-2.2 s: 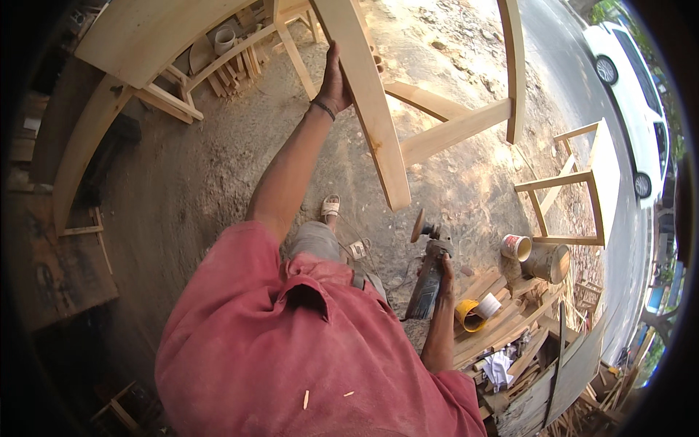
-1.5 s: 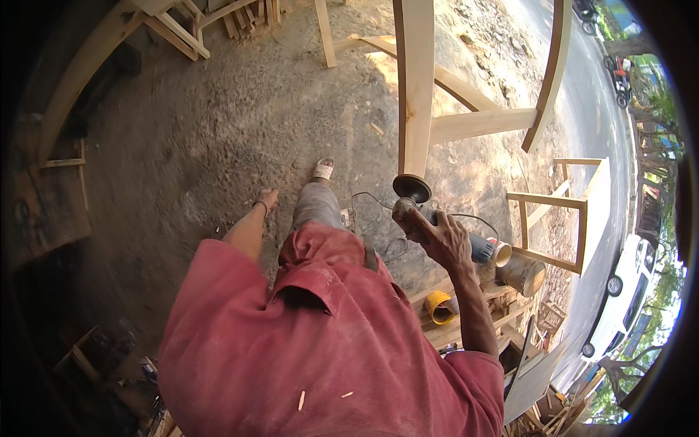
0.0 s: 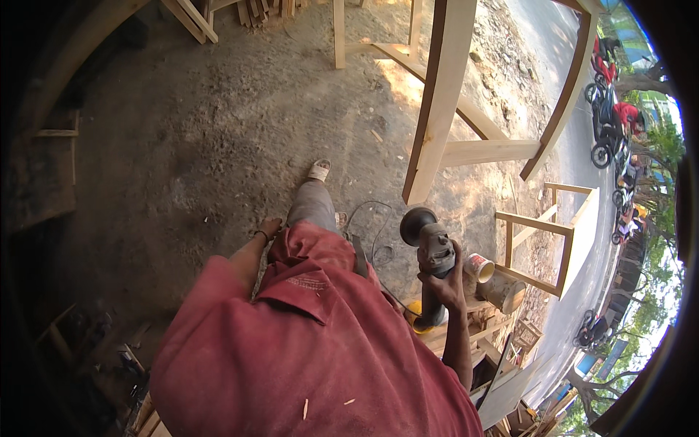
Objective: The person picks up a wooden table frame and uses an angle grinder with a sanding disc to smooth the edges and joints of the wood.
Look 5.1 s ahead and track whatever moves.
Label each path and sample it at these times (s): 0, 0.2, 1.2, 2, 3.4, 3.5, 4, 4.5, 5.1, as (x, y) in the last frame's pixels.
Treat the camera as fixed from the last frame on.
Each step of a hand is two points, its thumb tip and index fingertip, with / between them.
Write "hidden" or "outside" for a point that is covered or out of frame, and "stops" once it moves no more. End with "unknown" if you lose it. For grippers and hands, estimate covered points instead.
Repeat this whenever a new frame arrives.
angle grinder with sanding disc: (435, 262) (437, 248) (457, 195) outside (565, 40) (552, 21) outside outside (576, 26)
wooden table frame: (442, 87) (442, 87) (442, 87) (442, 87) (472, 11) (472, 7) (476, 5) (474, 4) (469, 13)
left hand: (280, 222)/(280, 224) (293, 205)/(291, 207) (287, 216)/(288, 219) (410, 127)/(410, 112) (414, 86)/(411, 74) (422, 82)/(398, 63) (447, 93)/(410, 61) (441, 95)/(403, 66) (416, 94)/(377, 71)
right hand: (422, 273)/(449, 240) (420, 259)/(425, 227) (443, 204)/(444, 166) outside (556, 49)/(586, 44) (538, 25)/(571, 20) outside outside (570, 20)/(586, 20)

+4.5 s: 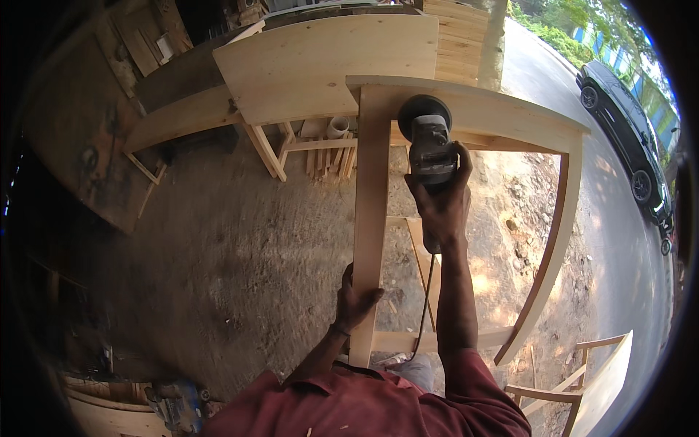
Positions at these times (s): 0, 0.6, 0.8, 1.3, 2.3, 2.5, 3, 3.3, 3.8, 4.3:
angle grinder with sanding disc: (434, 169) (529, 189) (550, 195) (562, 222) (605, 197) (604, 194) (592, 242) (568, 296) (547, 343) (531, 373)
wooden table frame: (437, 197) (452, 201) (453, 200) (457, 198) (460, 206) (456, 207) (459, 213) (461, 228) (458, 250) (457, 263)
left hand: (381, 291)/(355, 264) (364, 288)/(338, 266) (362, 288)/(334, 268) (361, 285)/(332, 265) (366, 286)/(337, 271) (364, 288)/(337, 276) (362, 285)/(340, 274) (366, 282)/(341, 268) (365, 281)/(344, 268) (363, 276)/(345, 267)
right hand: (408, 180)/(457, 143) (515, 189)/(550, 170) (541, 190)/(571, 177) (555, 221)/(582, 199) (595, 199)/(595, 169) (592, 188)/(590, 168) (580, 230)/(580, 230) (563, 304)/(565, 279) (541, 350)/(543, 329) (522, 383)/(524, 360)

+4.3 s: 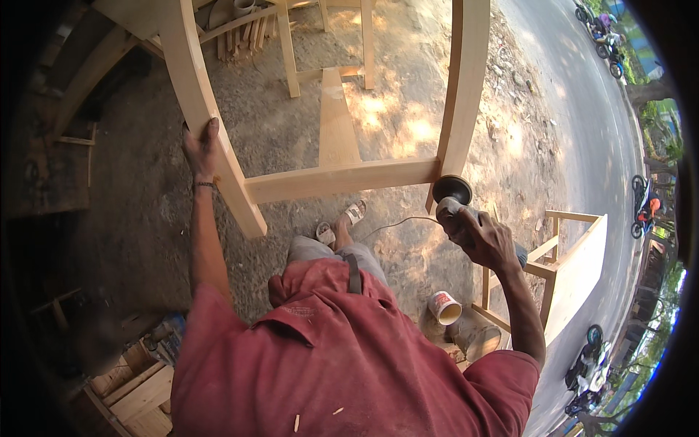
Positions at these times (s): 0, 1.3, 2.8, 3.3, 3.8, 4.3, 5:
angle grinder with sanding disc: (475, 227) (529, 86) (518, 76) (476, 206) (430, 272) (449, 279) (451, 271)
wooden table frame: (333, 79) (336, 36) (334, 36) (329, 58) (324, 73) (316, 51) (298, 58)
right hand: (466, 242)/(462, 207) (560, 60)/(533, 55) (533, 42)/(523, 45) (493, 187)/(487, 180) (447, 256)/(435, 254) (479, 276)/(466, 261) (478, 276)/(477, 238)

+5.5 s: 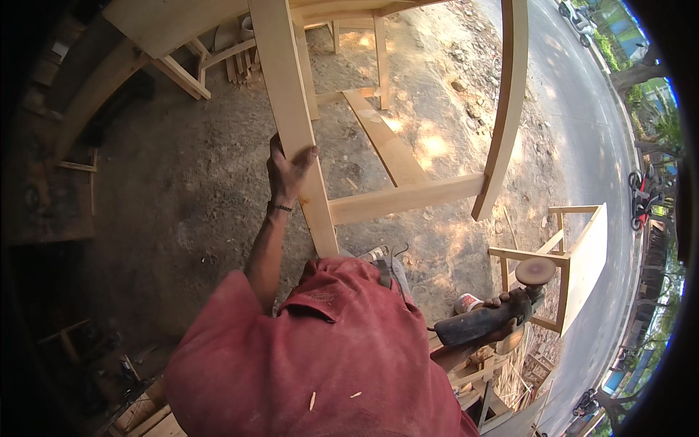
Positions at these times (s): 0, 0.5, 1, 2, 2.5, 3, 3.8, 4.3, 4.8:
angle grinder with sanding disc: (494, 316) (524, 307) (545, 274) (521, 368) (538, 381) (539, 354) (548, 316) (543, 261) (510, 172)
wooden table frame: (366, 98) (372, 100) (396, 95) (420, 204) (445, 294) (405, 214) (406, 107) (395, 60) (402, 47)
left hand: (318, 148)/(290, 134) (307, 165)/(285, 158) (382, 14)/(387, 10) (414, 97)/(417, 72) (436, 304)/(463, 263) (412, 344)/(391, 335) (420, 86)/(394, 90) (395, 11)/(375, 14) (405, 9)/(392, 6)
right hand: (513, 323)/(519, 292) (547, 317)/(544, 282) (567, 283)/(560, 252) (536, 378)/(541, 357) (557, 386)/(557, 366) (563, 353)/(559, 332) (567, 311)/(565, 300) (556, 251)/(556, 249) (528, 157)/(519, 160)

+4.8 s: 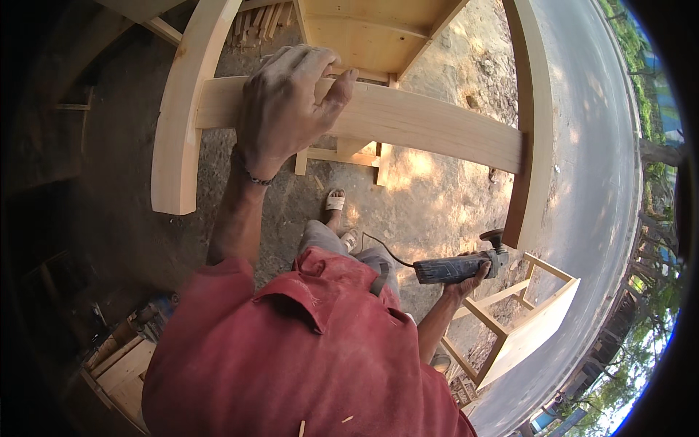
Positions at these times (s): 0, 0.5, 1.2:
angle grinder with sanding disc: (461, 267) (426, 209) (440, 179)
left hand: (349, 74)/(330, 63) (419, 228)/(414, 226) (458, 211)/(435, 206)
right hand: (488, 263)/(480, 254) (447, 190)/(434, 188) (457, 159)/(436, 163)

